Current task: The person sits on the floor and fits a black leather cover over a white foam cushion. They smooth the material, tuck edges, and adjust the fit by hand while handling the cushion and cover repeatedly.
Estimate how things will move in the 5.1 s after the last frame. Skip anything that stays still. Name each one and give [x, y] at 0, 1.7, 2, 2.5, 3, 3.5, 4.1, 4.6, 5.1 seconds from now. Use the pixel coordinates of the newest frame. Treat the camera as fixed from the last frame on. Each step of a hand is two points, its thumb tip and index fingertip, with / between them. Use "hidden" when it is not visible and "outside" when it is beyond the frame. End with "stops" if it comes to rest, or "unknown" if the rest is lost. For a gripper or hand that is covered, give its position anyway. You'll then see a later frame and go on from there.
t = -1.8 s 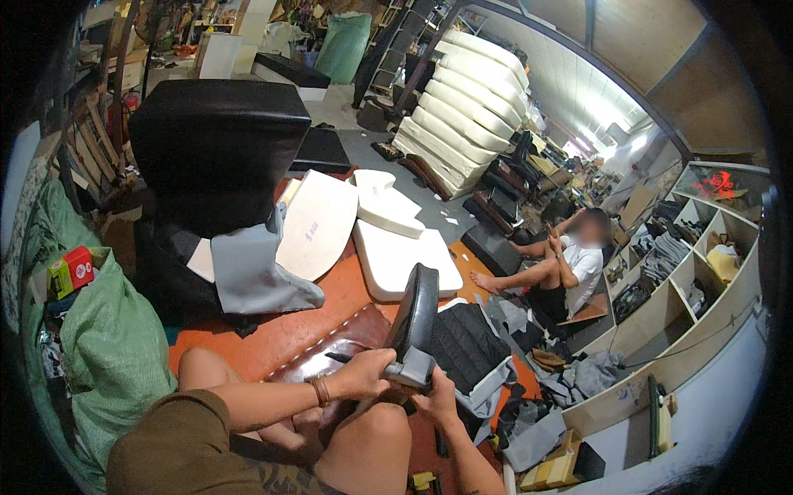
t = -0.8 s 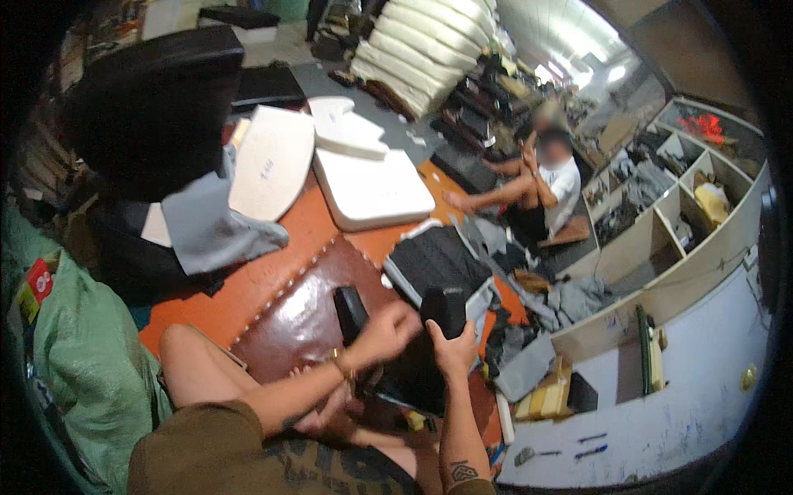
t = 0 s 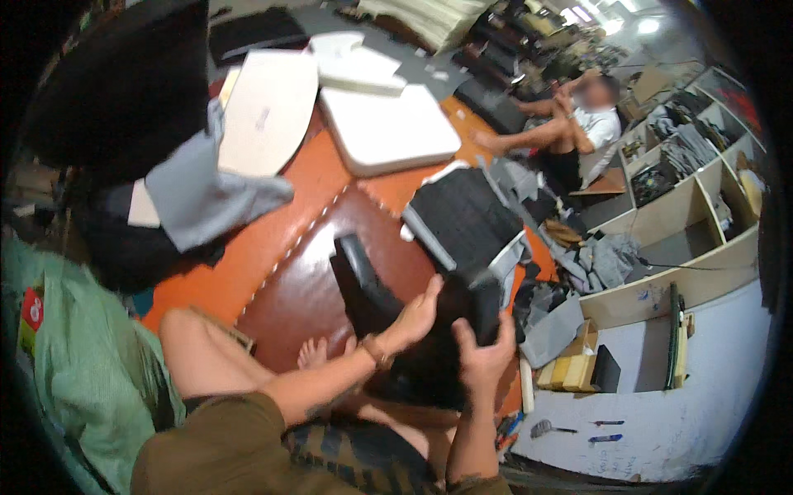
curved cushion with black leather cover: [421, 353] [338, 299] [328, 296] [322, 273] [314, 313] [306, 315] [299, 313] [273, 321] [322, 325]
left hand: [436, 280]/[446, 290] [295, 319]/[292, 309] [274, 334]/[269, 326] [310, 321]/[282, 268] [285, 327]/[284, 298] [270, 319]/[276, 309] [292, 403]/[285, 365] [249, 387]/[237, 389] [324, 414]/[306, 411]
right hand: [456, 325]/[492, 311] [325, 313]/[318, 305] [325, 305]/[319, 294] [362, 291]/[358, 272] [351, 341]/[353, 316] [345, 332]/[335, 323] [300, 395]/[319, 370] [293, 411]/[304, 410] [436, 358]/[442, 309]

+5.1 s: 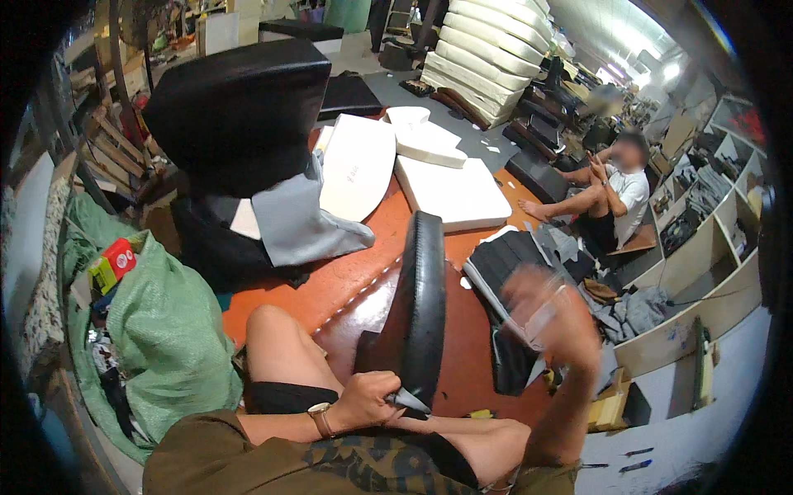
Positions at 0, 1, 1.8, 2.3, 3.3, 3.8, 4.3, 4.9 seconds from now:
curved cushion with black leather cover: [416, 322] [384, 313] [287, 371] [281, 357] [383, 324] [423, 347] [422, 341] [410, 343]
left hand: [402, 399]/[388, 393] [378, 413]/[361, 404] [231, 333]/[235, 320] [255, 245]/[231, 239] [330, 261]/[308, 245] [384, 411]/[372, 381] [362, 406]/[362, 380] [370, 423]/[391, 401]
right hand: [508, 328]/[511, 299] [380, 307]/[397, 243] [335, 428]/[320, 372] [334, 410]/[312, 380] [409, 322]/[402, 325] [435, 357]/[433, 372] [434, 350]/[429, 364] [424, 350]/[420, 366]

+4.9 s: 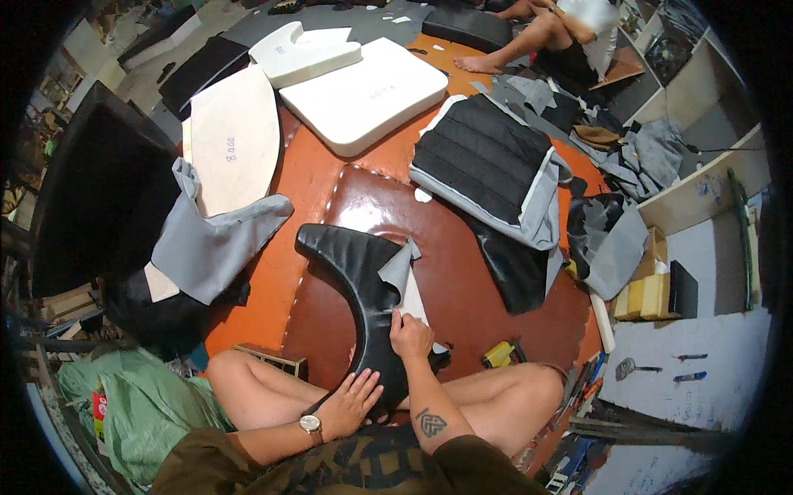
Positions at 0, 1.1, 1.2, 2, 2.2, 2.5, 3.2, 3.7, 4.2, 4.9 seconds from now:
curved cushion with black leather cover: [375, 309] [380, 297] [381, 294] [385, 282] [379, 300] [392, 304] [389, 306] [382, 302] [387, 301] [387, 298]
left hand: [371, 419]/[381, 387] [418, 393]/[425, 369] [419, 391]/[428, 368] [405, 353]/[394, 323] [402, 358]/[389, 324] [403, 357]/[389, 321] [405, 340]/[381, 301] [400, 343]/[381, 302] [408, 343]/[387, 303] [404, 324]/[393, 296]
right hand: [395, 310]/[403, 324] [403, 295]/[407, 308] [404, 293]/[408, 305] [423, 266]/[432, 269] [409, 263]/[420, 275] [414, 275]/[415, 285] [413, 280]/[422, 285] [406, 286]/[416, 283] [413, 267]/[421, 281] [414, 269]/[420, 282]

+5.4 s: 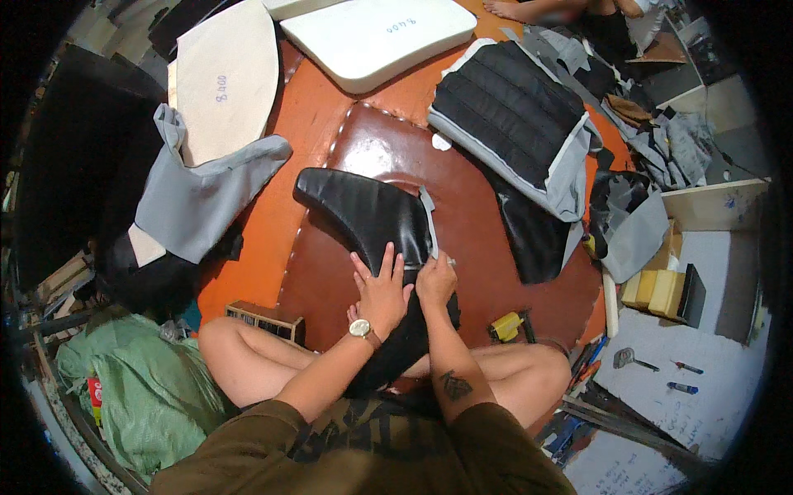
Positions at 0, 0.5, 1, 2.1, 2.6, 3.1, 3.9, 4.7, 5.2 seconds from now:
curved cushion with black leather cover: [396, 257] [400, 263] [413, 250] [393, 229] [437, 164] [441, 209] [362, 358] [321, 381] [363, 423]
left hand: [410, 287]/[400, 256] [385, 273]/[370, 243] [400, 313]/[387, 261] unknown
right hand: [433, 246]/[435, 251] [441, 236]/[439, 245] [441, 232]/[450, 222] [409, 294]/[449, 253] [400, 267]/[445, 231] [398, 282]/[446, 251] [365, 374]/[430, 332] [357, 394]/[347, 389] [393, 400]/[387, 392]

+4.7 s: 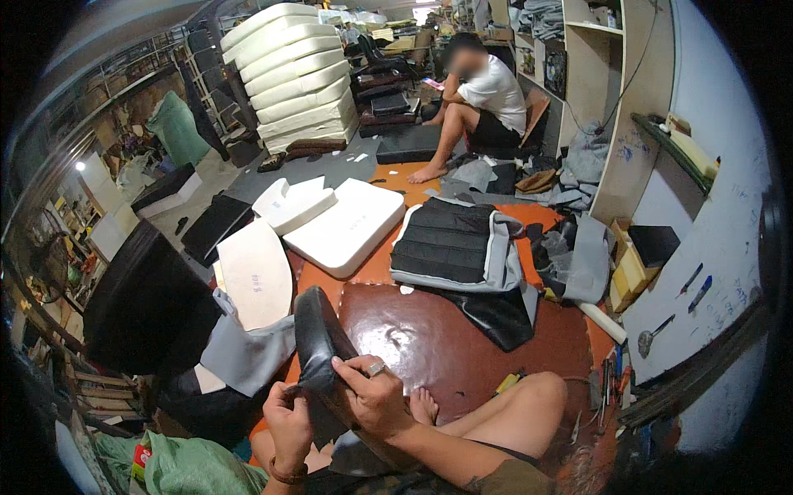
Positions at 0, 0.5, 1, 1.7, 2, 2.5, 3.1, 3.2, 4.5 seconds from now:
curved cushion with black leather cover: [328, 377] [349, 386] [347, 379] [341, 395] [338, 391] [324, 395] [330, 383] [332, 381] [324, 384]
left hand: [304, 390]/[302, 393] [302, 330]/[324, 333] [338, 334]/[364, 354] [344, 346]/[362, 365] [335, 327]/[355, 349] [317, 349]/[342, 368] [314, 288]/[322, 312] [317, 289]/[323, 312] [316, 368]/[338, 368]
right hand: [349, 381]/[336, 361] [367, 375]/[357, 360] [373, 406]/[350, 427] [349, 385]/[359, 410] [349, 371]/[354, 394] [331, 395]/[343, 419] [371, 277]/[387, 287] [381, 266]/[397, 276] [347, 427]/[351, 434]

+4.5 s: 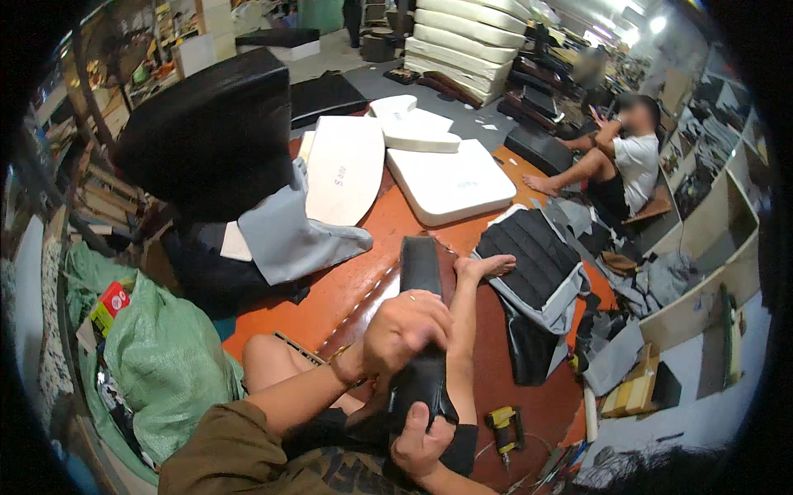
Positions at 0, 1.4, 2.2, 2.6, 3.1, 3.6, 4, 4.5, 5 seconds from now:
curved cushion with black leather cover: [419, 346] [458, 346] [427, 346] [429, 351] [433, 353] [440, 351] [445, 356] [438, 357] [438, 346]
yellow pneumatic staple gun: [504, 428] [504, 428] [504, 428] [504, 428] [504, 428] [501, 419] [511, 424] [495, 427] [463, 419]
left hand: [431, 330]/[441, 338] [444, 249]/[460, 242] [438, 376]/[445, 319] [433, 397]/[441, 324] [436, 389]/[440, 313] [447, 390]/[450, 316] [450, 387]/[455, 313] [444, 385]/[451, 312] [428, 385]/[450, 313]
right hand: [417, 403]/[407, 407] [456, 396]/[447, 416] [421, 402]/[405, 421] [424, 401]/[400, 422] [526, 399]/[520, 401] [479, 408]/[487, 404] [500, 422]/[509, 409] [458, 466]/[484, 425] [424, 454]/[438, 431]

